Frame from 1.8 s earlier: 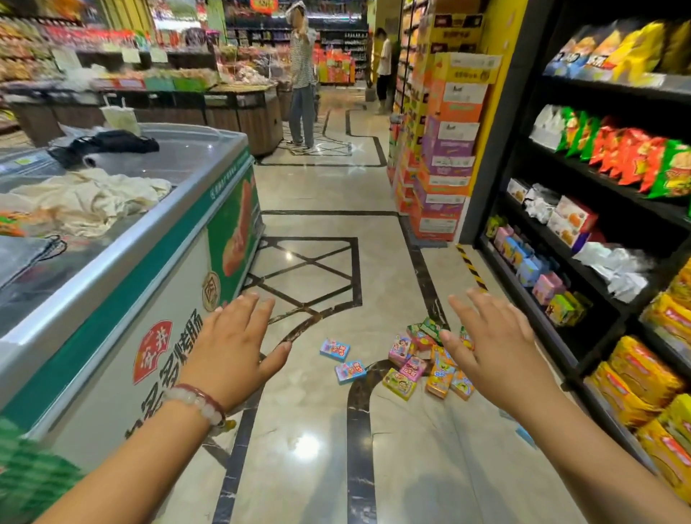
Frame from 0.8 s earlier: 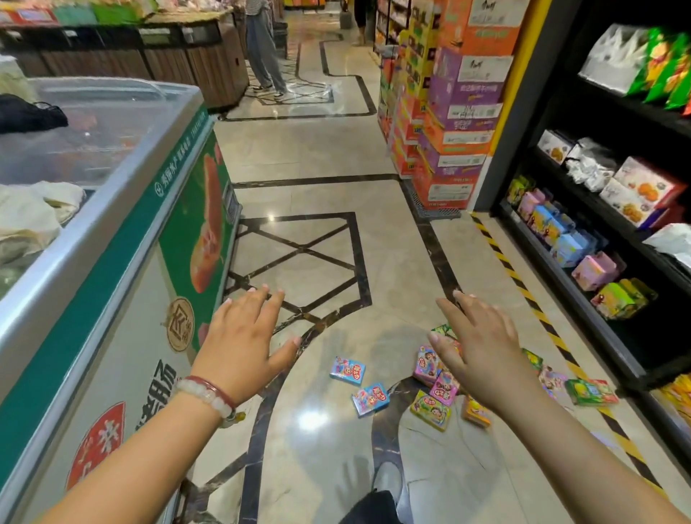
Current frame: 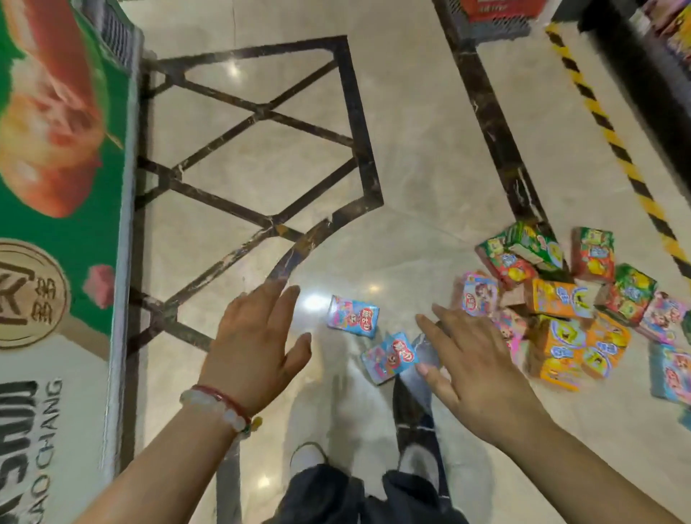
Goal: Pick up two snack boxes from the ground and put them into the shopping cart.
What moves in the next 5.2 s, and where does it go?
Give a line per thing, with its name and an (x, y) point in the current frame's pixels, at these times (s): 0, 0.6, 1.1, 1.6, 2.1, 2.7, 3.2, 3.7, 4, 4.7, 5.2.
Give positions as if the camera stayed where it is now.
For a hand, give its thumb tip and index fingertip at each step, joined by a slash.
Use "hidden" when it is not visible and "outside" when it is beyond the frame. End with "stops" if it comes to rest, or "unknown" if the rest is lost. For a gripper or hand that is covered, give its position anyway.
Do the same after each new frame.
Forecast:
blue snack box: (389, 358) (375, 364) (378, 369) (442, 337) hidden hidden hidden hidden hidden hidden hidden
left hand: (305, 332)/(289, 292) (356, 319)/(357, 293) (353, 325)/(355, 302) (345, 312)/(332, 308) unknown
right hand: (421, 346)/(422, 315) (396, 385)/(379, 353) (384, 378)/(378, 360) (447, 327)/(448, 314) unknown

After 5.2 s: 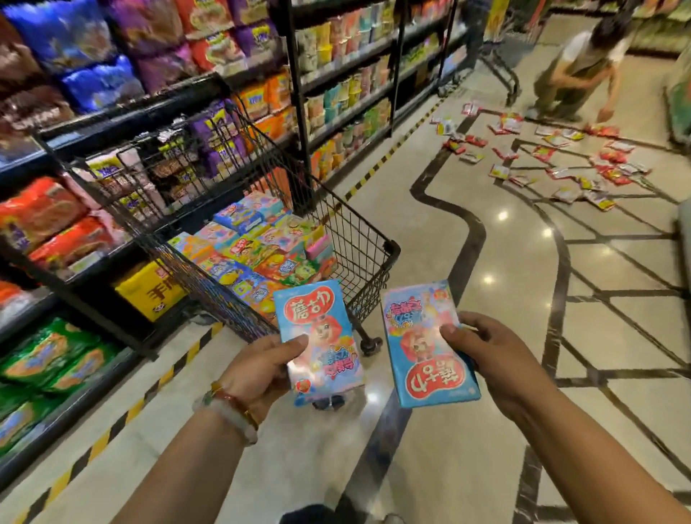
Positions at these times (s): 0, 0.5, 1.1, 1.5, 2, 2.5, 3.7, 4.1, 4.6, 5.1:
blue snack box: (318, 341) (283, 249) (271, 204) (274, 217) (269, 213) (271, 216) (285, 230) (285, 230) (285, 230) hidden
blue snack box: (429, 344) (372, 261) (329, 223) (298, 215) (292, 234) (287, 213) (312, 214) (312, 214) hidden hidden
left hand: (309, 339)/(318, 340) (278, 259)/(284, 264) (269, 214)/(269, 226) (273, 223)/(254, 229) (283, 215)/(259, 222) (276, 225)/(257, 222) (127, 189)/(10, 194) (145, 346)/outside unknown
right hand: (440, 320)/(441, 314) (372, 236)/(370, 236) (328, 200)/(329, 201) (300, 197)/(302, 199) (302, 236)/(294, 222) (283, 206)/(277, 199) (241, 118)/(221, 95) (256, 168)/(218, 132) outside unknown

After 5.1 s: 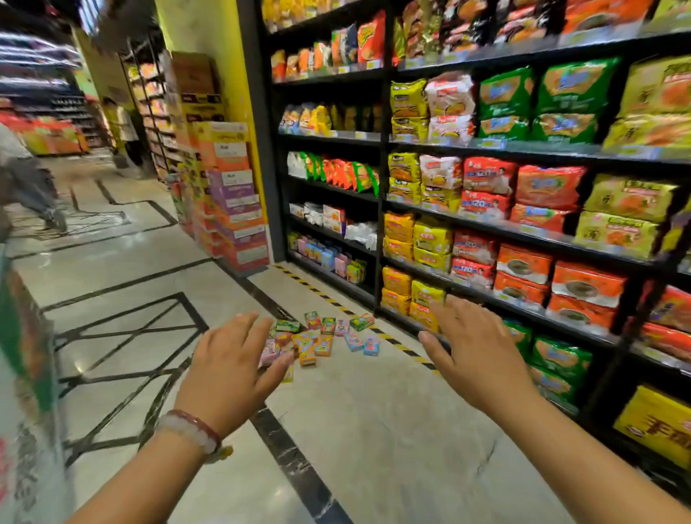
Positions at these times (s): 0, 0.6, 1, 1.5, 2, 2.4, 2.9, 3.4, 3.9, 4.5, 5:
pink snack box: hidden (269, 351) (269, 351) (269, 351) (269, 351) (269, 351) (269, 351) (267, 350) (263, 356) (263, 274) (263, 241)
orange snack box: hidden (305, 350) (305, 350) (305, 350) (305, 350) (305, 350) (305, 350) (304, 350) (309, 351) (303, 271) (288, 233)
left hand: (285, 347)/(260, 333) (226, 309)/(204, 292) (244, 272)/(223, 265) (232, 248)/(219, 244) (229, 236)/(221, 233) (245, 232)/(237, 231) (256, 263)/(250, 262) (270, 343)/(264, 347) (264, 350)/(264, 350) (264, 262)/(263, 264) (255, 227)/(258, 229)
right hand: (420, 328)/(427, 302) (325, 280)/(334, 266) (324, 252)/(333, 247) (296, 234)/(305, 229) (279, 227)/(290, 224) (286, 230)/(294, 231) (286, 257)/(292, 260) (301, 347)/(305, 346) (305, 348)/(306, 348) (301, 265)/(301, 264) (277, 221)/(286, 232)

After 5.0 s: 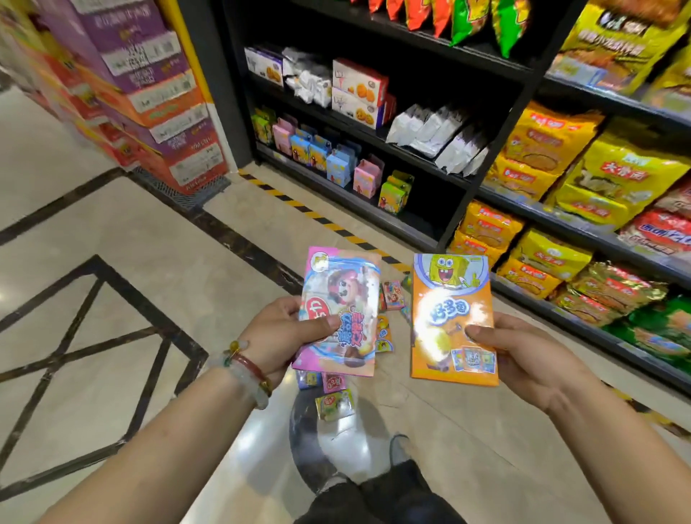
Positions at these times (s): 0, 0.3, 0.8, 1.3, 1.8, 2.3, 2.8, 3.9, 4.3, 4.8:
pink snack box: (339, 311) (392, 330) outside outside outside hidden hidden outside outside outside
orange snack box: (453, 319) (535, 398) outside hidden hidden hidden hidden outside outside outside
left hand: (339, 322)/(340, 312) (392, 353)/(402, 348) outside outside unknown
right hand: (471, 345)/(450, 323) (551, 430)/(538, 404) outside unknown

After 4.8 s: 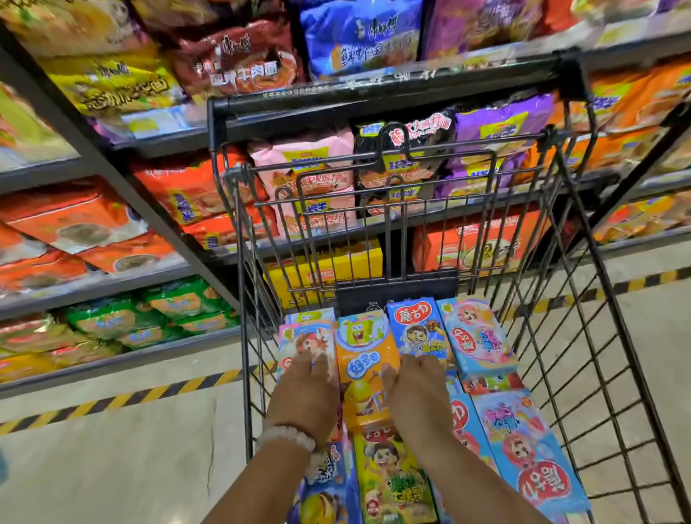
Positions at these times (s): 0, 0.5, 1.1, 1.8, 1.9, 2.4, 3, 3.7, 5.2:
pink snack box: (308, 357) (306, 348) (307, 342) (304, 358) (304, 358) (304, 358) hidden hidden hidden
orange snack box: (368, 367) (365, 348) (362, 341) (366, 357) (366, 357) (366, 357) hidden hidden hidden
left hand: (330, 362)/(320, 336) (328, 358)/(317, 329) (321, 355)/(311, 323) outside unknown
right hand: (387, 358)/(401, 353) (380, 331)/(387, 334) (347, 389)/(354, 355) (440, 461)/(474, 259) unknown

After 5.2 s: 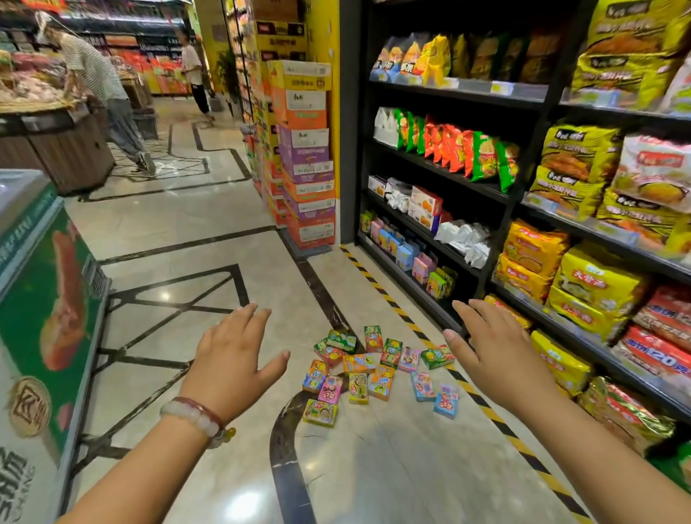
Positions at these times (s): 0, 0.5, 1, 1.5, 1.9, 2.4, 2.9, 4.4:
orange and blue snack box: (315, 376) (315, 376) (315, 376) (315, 376) (316, 376) (315, 380) (311, 342) (392, 288)
yellow-green snack box: (358, 388) (358, 388) (358, 388) (358, 388) (355, 387) (353, 387) (359, 352) (471, 374)
left hand: (287, 347)/(265, 304) (269, 284)/(256, 263) (293, 262)/(284, 254) (308, 339)/(302, 332) (321, 374)/(311, 365) (316, 375)/(313, 377) (311, 337)/(312, 336) (400, 284)/(401, 289)
right hand: (444, 321)/(451, 288) (377, 274)/(386, 261) (361, 259)/(371, 259) (357, 347)/(364, 343) (351, 383)/(365, 377) (352, 382)/(358, 383) (362, 349)/(359, 347) (477, 381)/(474, 371)

